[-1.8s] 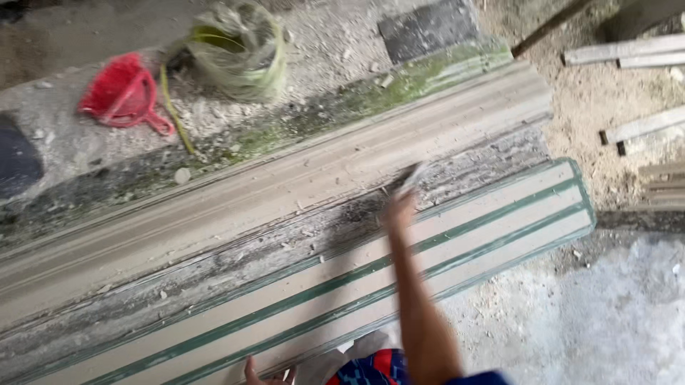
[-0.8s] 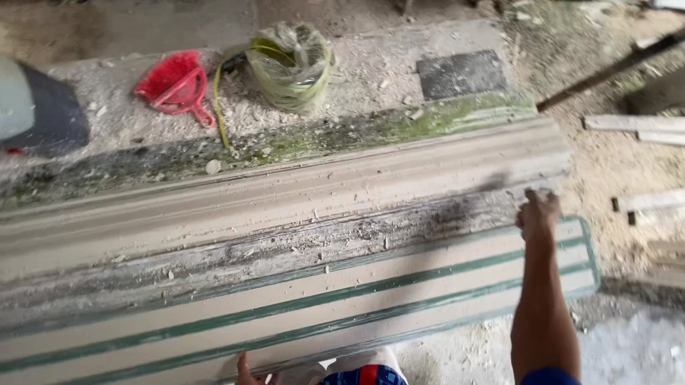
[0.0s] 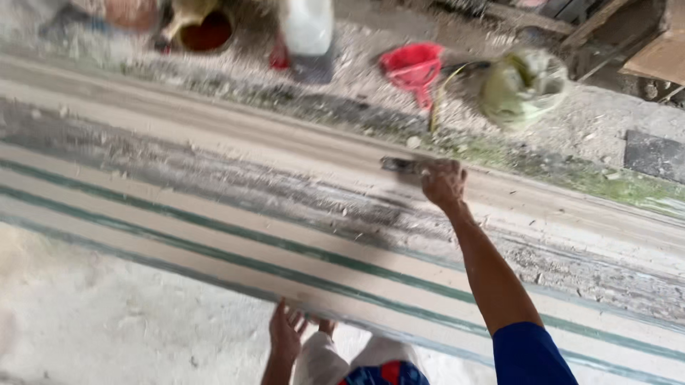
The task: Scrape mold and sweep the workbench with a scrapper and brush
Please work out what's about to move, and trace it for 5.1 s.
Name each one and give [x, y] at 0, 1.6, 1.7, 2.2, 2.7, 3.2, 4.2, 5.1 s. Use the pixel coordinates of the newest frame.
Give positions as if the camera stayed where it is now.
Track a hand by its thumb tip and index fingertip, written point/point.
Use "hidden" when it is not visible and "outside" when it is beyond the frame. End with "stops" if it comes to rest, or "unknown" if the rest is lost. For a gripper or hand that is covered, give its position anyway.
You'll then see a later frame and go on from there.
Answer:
red plastic hand brush: [413, 70] [263, 143] [168, 145] outside outside outside outside outside
left hand: [281, 311]/[284, 311] [36, 232]/[35, 258] [17, 226]/[29, 247] outside outside outside outside outside
right hand: [422, 181]/[426, 168] [286, 188]/[287, 188] [210, 169]/[209, 170] outside outside outside outside [16, 105]/[27, 96]

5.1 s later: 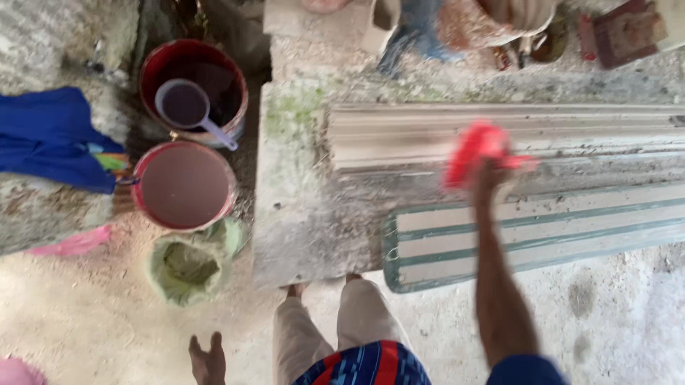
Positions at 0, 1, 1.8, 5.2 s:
red plastic hand brush: [481, 155] [521, 119] [583, 116] [585, 201]
left hand: [219, 326]/[194, 334] [369, 304]/[352, 309] [462, 288]/[451, 286] [474, 283]/[465, 278]
right hand: [483, 160]/[493, 147] [531, 98]/[527, 108] [584, 106]/[576, 113] [591, 196]/[587, 195]

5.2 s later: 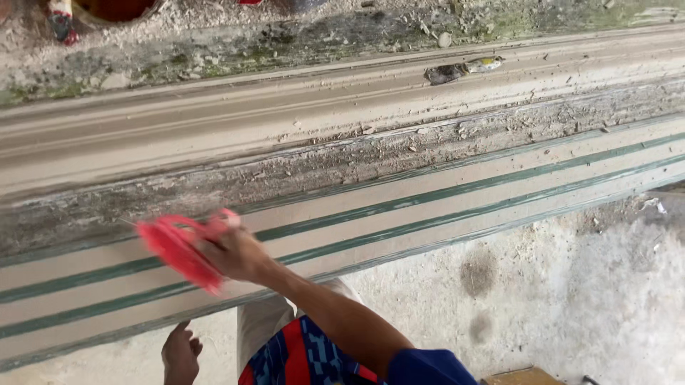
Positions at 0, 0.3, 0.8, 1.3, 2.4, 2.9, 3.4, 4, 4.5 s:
red plastic hand brush: [184, 248] [415, 155] [248, 162] [453, 103] [626, 92] [536, 61] [498, 123] [682, 87] outside
left hand: [190, 332]/[188, 324] [216, 339]/[217, 327] [284, 310]/[278, 297] [350, 312]/[343, 301] [405, 277]/[412, 283] [403, 233]/[393, 231] [495, 197]/[488, 190] [519, 197]/[509, 192] [508, 233]/[499, 254]
right hand: [223, 231]/[188, 238] [418, 155]/[419, 140] [273, 160]/[257, 148] [467, 116]/[465, 107] [646, 91]/[646, 97] [550, 48]/[540, 47] [519, 135]/[505, 126] outside outside

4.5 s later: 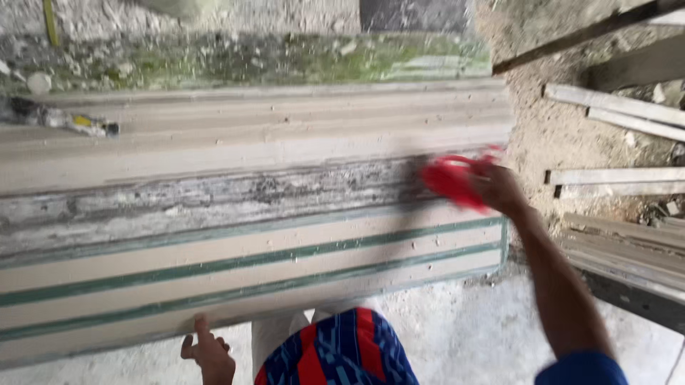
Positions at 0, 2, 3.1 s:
red plastic hand brush: [458, 180] [294, 255] [368, 281]
left hand: [202, 320]/[195, 343] [107, 350]/[140, 349] [119, 335]/[147, 337]
right hand: [469, 180]/[466, 178] [327, 256]/[317, 246] [396, 294]/[392, 294]

